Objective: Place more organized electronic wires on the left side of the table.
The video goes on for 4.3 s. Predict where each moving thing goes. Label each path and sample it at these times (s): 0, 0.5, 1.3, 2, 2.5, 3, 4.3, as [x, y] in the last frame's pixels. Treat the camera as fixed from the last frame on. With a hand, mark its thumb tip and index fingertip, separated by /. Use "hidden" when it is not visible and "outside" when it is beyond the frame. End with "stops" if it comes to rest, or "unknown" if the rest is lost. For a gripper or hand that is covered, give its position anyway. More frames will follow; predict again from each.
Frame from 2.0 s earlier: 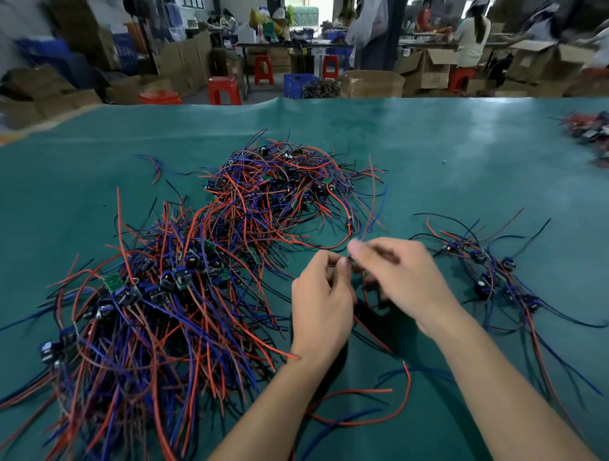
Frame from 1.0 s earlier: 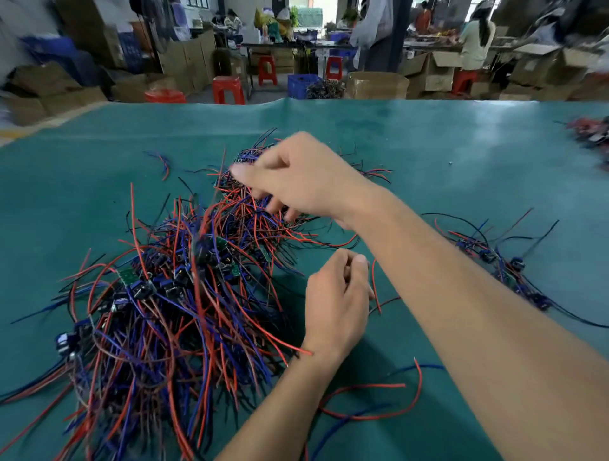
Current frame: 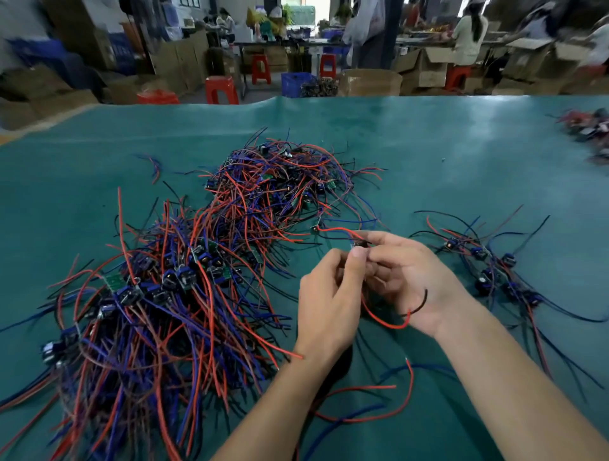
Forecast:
small circuit module with red, black and blue wires: [360, 244] [369, 256] [374, 255] [358, 244] [471, 183] [200, 247] [200, 247]
small circuit module with red, black and blue wires: [317, 229] [317, 229] [317, 229] [317, 229] [317, 229] [317, 229] [373, 227]
left hand: [357, 245]/[365, 279] [355, 262]/[363, 268] [357, 265]/[367, 273] [345, 258]/[351, 270] [368, 267]/[370, 280] [351, 275]/[359, 277] [349, 253]/[350, 231]
right hand: [357, 257]/[348, 238] [361, 244]/[367, 241] [374, 235]/[373, 236] [352, 253]/[354, 253] [446, 189]/[465, 174] [237, 147]/[267, 171] [382, 244]/[372, 204]

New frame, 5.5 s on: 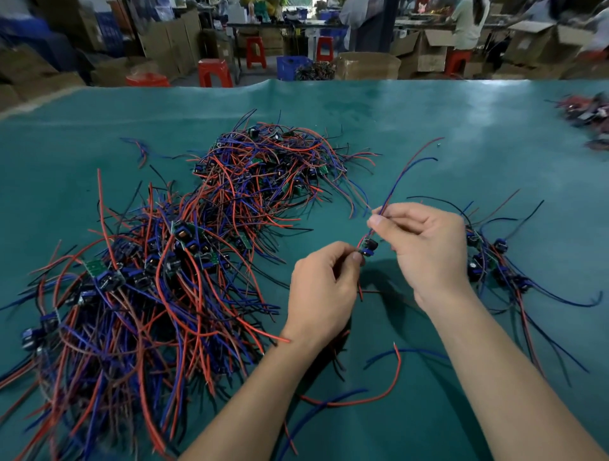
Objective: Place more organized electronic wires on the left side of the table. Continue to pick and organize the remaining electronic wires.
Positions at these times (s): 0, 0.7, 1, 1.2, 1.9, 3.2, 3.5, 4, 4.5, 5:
small circuit module with red, black and blue wires: [368, 246] [350, 239] [391, 217] [479, 151] [194, 234] hidden hidden hidden hidden hidden
small circuit module with red, black and blue wires: hidden hidden hidden hidden hidden [335, 182] [358, 220] [359, 231] [409, 203] [349, 240]
left hand: [356, 253]/[361, 262] [343, 248]/[347, 262] [359, 252]/[362, 261] [364, 256]/[366, 266] [347, 260]/[356, 259] [340, 248]/[344, 243] [326, 229]/[340, 251] [337, 260]/[346, 251] [340, 238]/[348, 237] [350, 245]/[355, 257]
right hand: [370, 218]/[375, 216] [343, 233]/[343, 241] [381, 211]/[377, 209] [465, 141]/[465, 133] [315, 194]/[310, 201] [364, 190]/[371, 195] [359, 257]/[363, 258] [357, 238]/[351, 219] [409, 212]/[411, 198] [347, 233]/[355, 216]

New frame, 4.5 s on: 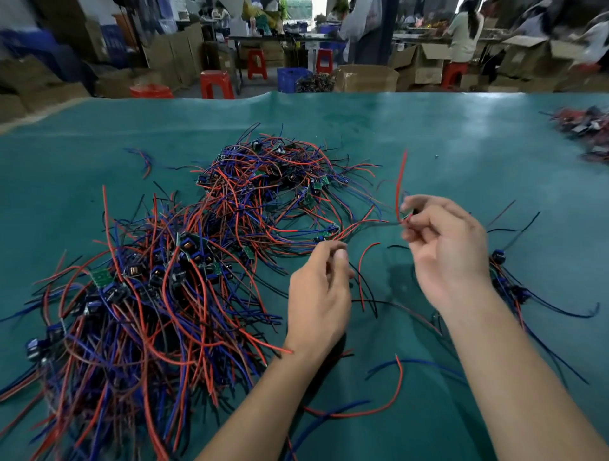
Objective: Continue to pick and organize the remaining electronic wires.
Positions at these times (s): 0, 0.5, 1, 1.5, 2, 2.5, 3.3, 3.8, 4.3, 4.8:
small circuit module with red, black and blue wires: [409, 215] [351, 251] [358, 251] [373, 257] [354, 235] [434, 85] hidden hidden hidden hidden
small circuit module with red, black and blue wires: [320, 240] [320, 240] [320, 240] [320, 240] [320, 240] [320, 240] [320, 242] [356, 230] [418, 241] [367, 257]
left hand: [341, 249]/[349, 249] [352, 256]/[357, 267] [348, 255]/[348, 274] [357, 262]/[356, 282] [340, 253]/[344, 272] [349, 257]/[352, 275] [319, 273]/[321, 257] [325, 240]/[337, 257] [331, 241]/[340, 241] [355, 241]/[359, 265]
right hand: [409, 224]/[411, 211] [348, 244]/[356, 228] [359, 238]/[352, 237] [460, 198]/[462, 204] [349, 241]/[352, 234] [430, 75]/[424, 80] [327, 243]/[337, 240] [364, 232]/[363, 222] [421, 232]/[398, 221] [363, 247]/[355, 241]

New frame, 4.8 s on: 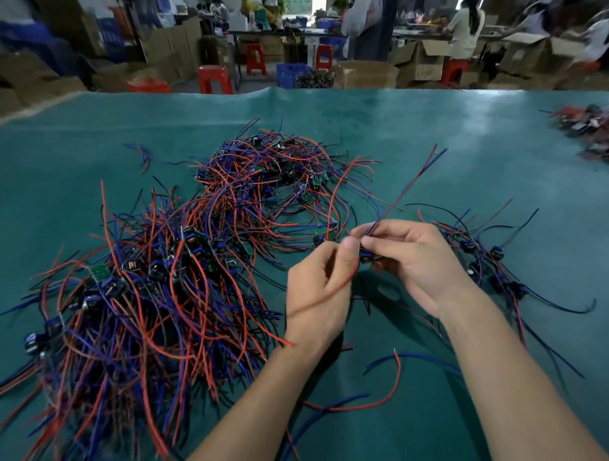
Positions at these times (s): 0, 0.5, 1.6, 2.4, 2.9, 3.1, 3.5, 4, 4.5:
small circuit module with red, black and blue wires: [366, 253] [366, 249] [456, 186] [247, 283] stops
small circuit module with red, black and blue wires: [320, 240] [320, 240] [320, 240] [319, 239] [355, 215] [390, 202] [352, 248] [354, 251] [361, 245]
left hand: [354, 237]/[358, 260] [357, 257]/[359, 269] [361, 257]/[354, 277] [359, 265]/[334, 296] [353, 256]/[339, 283] [342, 248]/[339, 224] [344, 235]/[358, 265] [356, 259]/[361, 258] [353, 261]/[357, 271]
right hand: [362, 243]/[354, 236] [364, 232]/[366, 239] [440, 187]/[445, 187] [319, 245]/[323, 243] [353, 223]/[352, 214] [393, 213]/[392, 192] [347, 240]/[363, 235] [345, 237]/[361, 233] [369, 227]/[378, 218]

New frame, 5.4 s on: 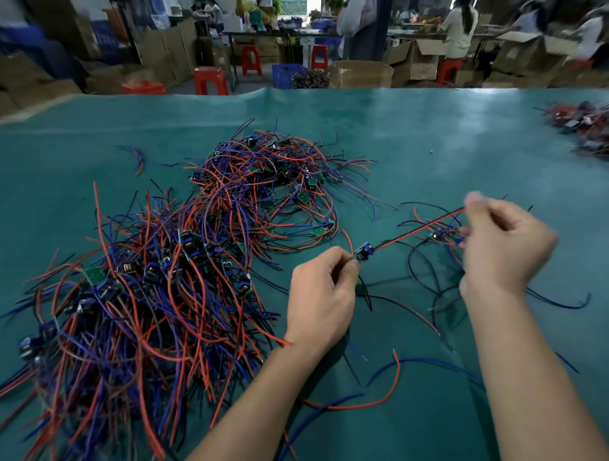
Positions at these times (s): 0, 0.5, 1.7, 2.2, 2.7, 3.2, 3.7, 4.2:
small circuit module with red, black and blue wires: [364, 251] [360, 230] hidden hidden hidden hidden hidden hidden
small circuit module with red, black and blue wires: [324, 227] [324, 227] [345, 203] [335, 203] [377, 193] [352, 227] [387, 232] [366, 251]
left hand: [352, 260]/[350, 277] [352, 249]/[349, 267] [333, 252]/[338, 259] [334, 254]/[327, 231] [329, 246]/[315, 239] [318, 240]/[313, 245] [339, 252]/[352, 232] [363, 259]/[361, 280]
right hand: [482, 191]/[470, 206] [352, 234]/[354, 239] [346, 219]/[340, 205] [343, 209]/[347, 200] [385, 191]/[394, 193] [361, 229]/[358, 220] [384, 217]/[376, 220] [359, 230]/[354, 233]

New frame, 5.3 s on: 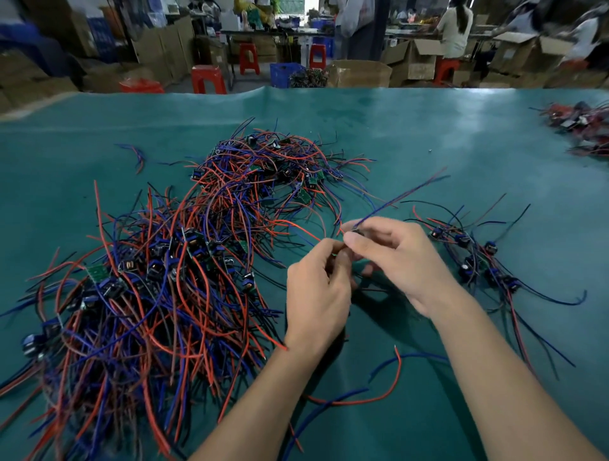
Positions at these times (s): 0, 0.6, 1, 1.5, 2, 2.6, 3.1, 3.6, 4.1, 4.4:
small circuit module with red, black and blue wires: [357, 234] [426, 77] [266, 212] [183, 238] stops
small circuit module with red, black and blue wires: hidden hidden [326, 254] [326, 254] [345, 231] [338, 229] [343, 235] [350, 242] [340, 239] [344, 237]
left hand: [344, 248]/[350, 260] [346, 256]/[353, 265] [327, 259]/[328, 249] [325, 261]/[321, 251] [326, 262]/[321, 238] [319, 241]/[337, 239] [337, 243]/[344, 255] [335, 249]/[345, 263] [327, 245]/[338, 259] [335, 243]/[346, 240]
right hand: [347, 236]/[345, 238] [412, 69]/[404, 87] [258, 212]/[277, 224] [213, 199]/[221, 186] [337, 238]/[343, 231] [342, 236]/[343, 224] [344, 230]/[336, 227] [350, 229]/[353, 230] [441, 203]/[447, 201] [342, 228]/[338, 237]

